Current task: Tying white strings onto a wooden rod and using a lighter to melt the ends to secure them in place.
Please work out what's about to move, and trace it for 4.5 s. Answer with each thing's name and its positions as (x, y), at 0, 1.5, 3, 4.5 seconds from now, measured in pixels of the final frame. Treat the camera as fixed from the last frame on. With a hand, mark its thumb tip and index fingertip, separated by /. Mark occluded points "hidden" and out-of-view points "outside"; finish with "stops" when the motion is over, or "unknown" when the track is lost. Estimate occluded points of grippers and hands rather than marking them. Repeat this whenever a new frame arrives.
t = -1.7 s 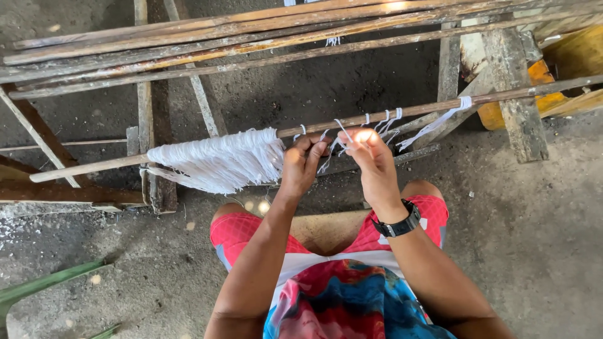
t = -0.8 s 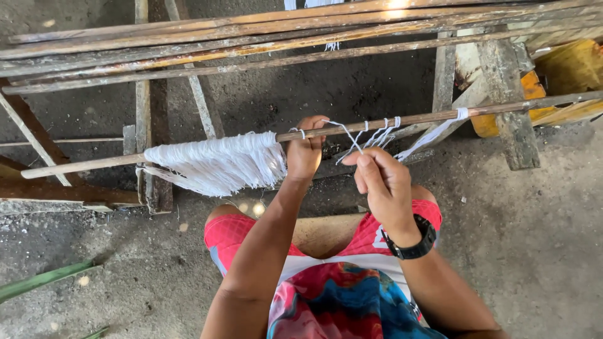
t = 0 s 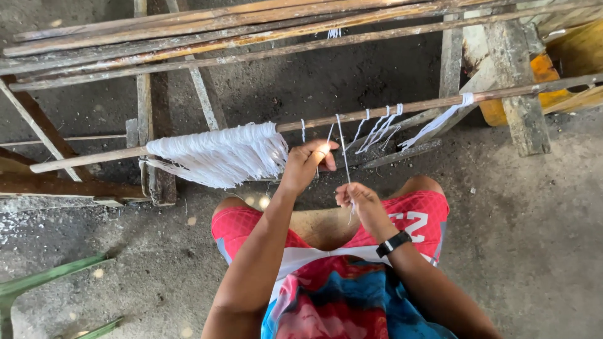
loose white strings: (341, 149) (337, 151) (336, 151) (334, 132)
left hand: (326, 147)/(335, 147) (336, 191)/(334, 195) (330, 181)/(332, 183) (325, 143)/(336, 153)
right hand: (351, 184)/(338, 192) (335, 176)/(327, 178) (338, 186)/(333, 185) (336, 138)/(325, 131)

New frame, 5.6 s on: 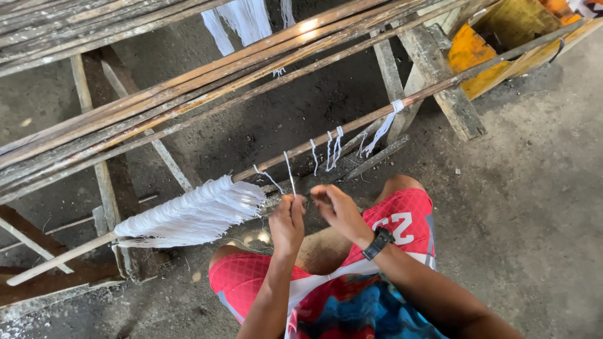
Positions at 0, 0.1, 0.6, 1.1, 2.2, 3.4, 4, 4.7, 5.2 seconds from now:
loose white strings: (290, 174) (294, 178) (298, 184) (298, 159) (326, 163) (262, 174) (290, 181) (312, 169) (295, 174)
left hand: (298, 198)/(303, 203) (306, 208)/(308, 216) (294, 213)/(299, 211) (274, 174)/(281, 163) (314, 171)/(318, 154) (227, 236)/(232, 219) (238, 204)/(235, 187) (267, 189)/(264, 170) (275, 196)/(276, 188)
right hand: (317, 205)/(313, 196) (312, 193)/(304, 184) (303, 205)/(302, 202) (339, 171)/(334, 168) (343, 163)/(338, 143) (247, 190)/(259, 181) (296, 161)/(298, 162) (318, 156)/(316, 157) (283, 176)/(275, 159)

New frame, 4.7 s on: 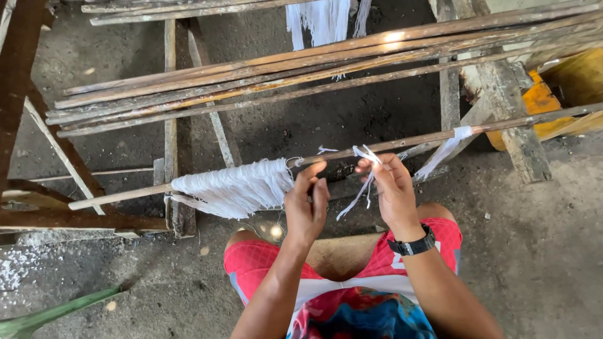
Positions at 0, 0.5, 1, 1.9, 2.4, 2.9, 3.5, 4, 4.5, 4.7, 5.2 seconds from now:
loose white strings: (366, 174) (348, 175) (345, 174) (340, 173) (351, 175) (350, 174) (356, 191) (355, 170) (357, 175) stops
left hand: (319, 182)/(322, 164) (324, 191)/(327, 184) (335, 196)/(332, 173) (338, 218)/(333, 193) (326, 218)/(331, 217) (345, 172)/(345, 175) (345, 190)/(347, 188) (323, 183)/(340, 188) (345, 192)/(347, 195) (334, 191)/(343, 194) (350, 197)/(344, 199)
right hand: (376, 163)/(372, 164) (336, 174)/(330, 157) (327, 193)/(331, 198) (326, 182)/(320, 184) (363, 167)/(351, 163) (359, 175)/(360, 172) (355, 180)/(350, 166) (382, 154)/(374, 159) (349, 179)/(351, 180) (352, 180)/(353, 182) (346, 184)/(350, 192)

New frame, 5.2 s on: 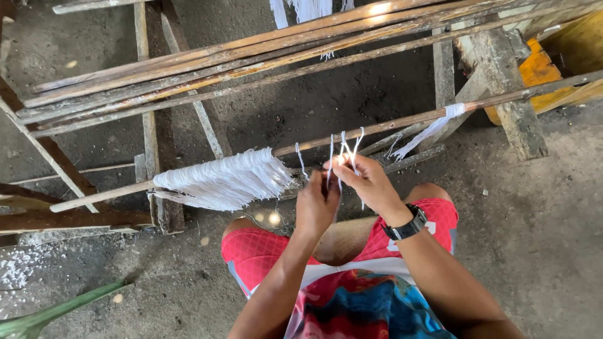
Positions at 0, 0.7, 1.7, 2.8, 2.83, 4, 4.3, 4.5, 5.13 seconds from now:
left hand: (339, 182)/(333, 184) (311, 213)/(310, 214) (317, 199)/(314, 191) (337, 193)/(337, 193) (337, 195)/(336, 194) (343, 209)/(342, 207) (337, 208)/(334, 207) stops
right hand: (333, 169)/(337, 178) (336, 164)/(339, 170) (343, 189)/(344, 185) (344, 196)/(346, 194) (344, 195)/(347, 193) (340, 198)/(344, 196) (341, 202)/(341, 199) (340, 201)/(340, 198) (344, 207)/(344, 203)

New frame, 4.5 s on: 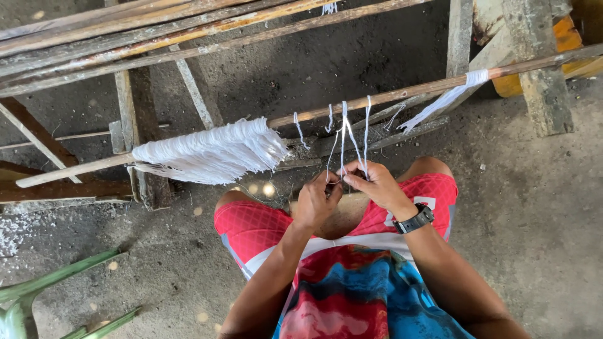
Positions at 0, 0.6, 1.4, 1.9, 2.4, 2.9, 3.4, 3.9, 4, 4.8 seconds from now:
loose white strings: (349, 140) (347, 143) (349, 146) (346, 140) (343, 140) (346, 128) (340, 145) (346, 145) (348, 143) (370, 134)
small bundle of white strings: (444, 100) (444, 100) (444, 100) (444, 100) (444, 100) (444, 100) (444, 100) (444, 100) (444, 100) (466, 102)
left hand: (339, 187)/(337, 185) (336, 186)/(335, 185) (343, 195)/(342, 189) (340, 166)/(345, 167) (351, 174)/(346, 169) (301, 160)/(304, 155) (307, 147)/(302, 135) (320, 145)/(320, 132) (326, 143)/(325, 129) (373, 127)/(362, 105)
right hand: (342, 178)/(342, 174) (345, 183)/(345, 179) (346, 182)/(345, 176) (351, 174)/(347, 159) (348, 134)/(343, 127) (348, 131)/(339, 117) (344, 134)/(333, 123) (361, 142)/(348, 122) (364, 143)/(352, 124) (479, 101)/(460, 86)

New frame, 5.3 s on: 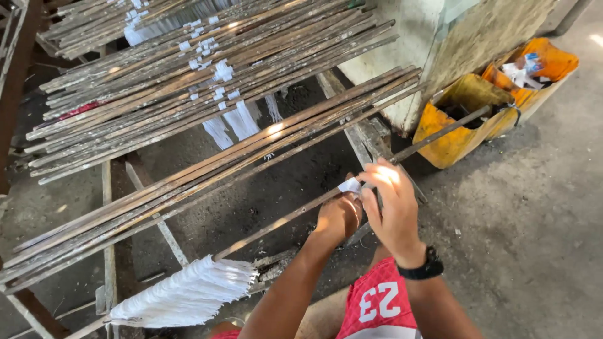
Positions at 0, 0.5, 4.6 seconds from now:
loose white strings: (349, 194) (337, 220) (345, 237)
small bundle of white strings: (351, 187) (338, 216) (346, 234)
thin bare wooden rod: (253, 170) (253, 173) (331, 283)
left hand: (353, 201)/(357, 213) (247, 196)/(238, 186) unknown
right hand: (362, 188)/(362, 176) (352, 185)/(360, 175) (347, 179)/(343, 177)

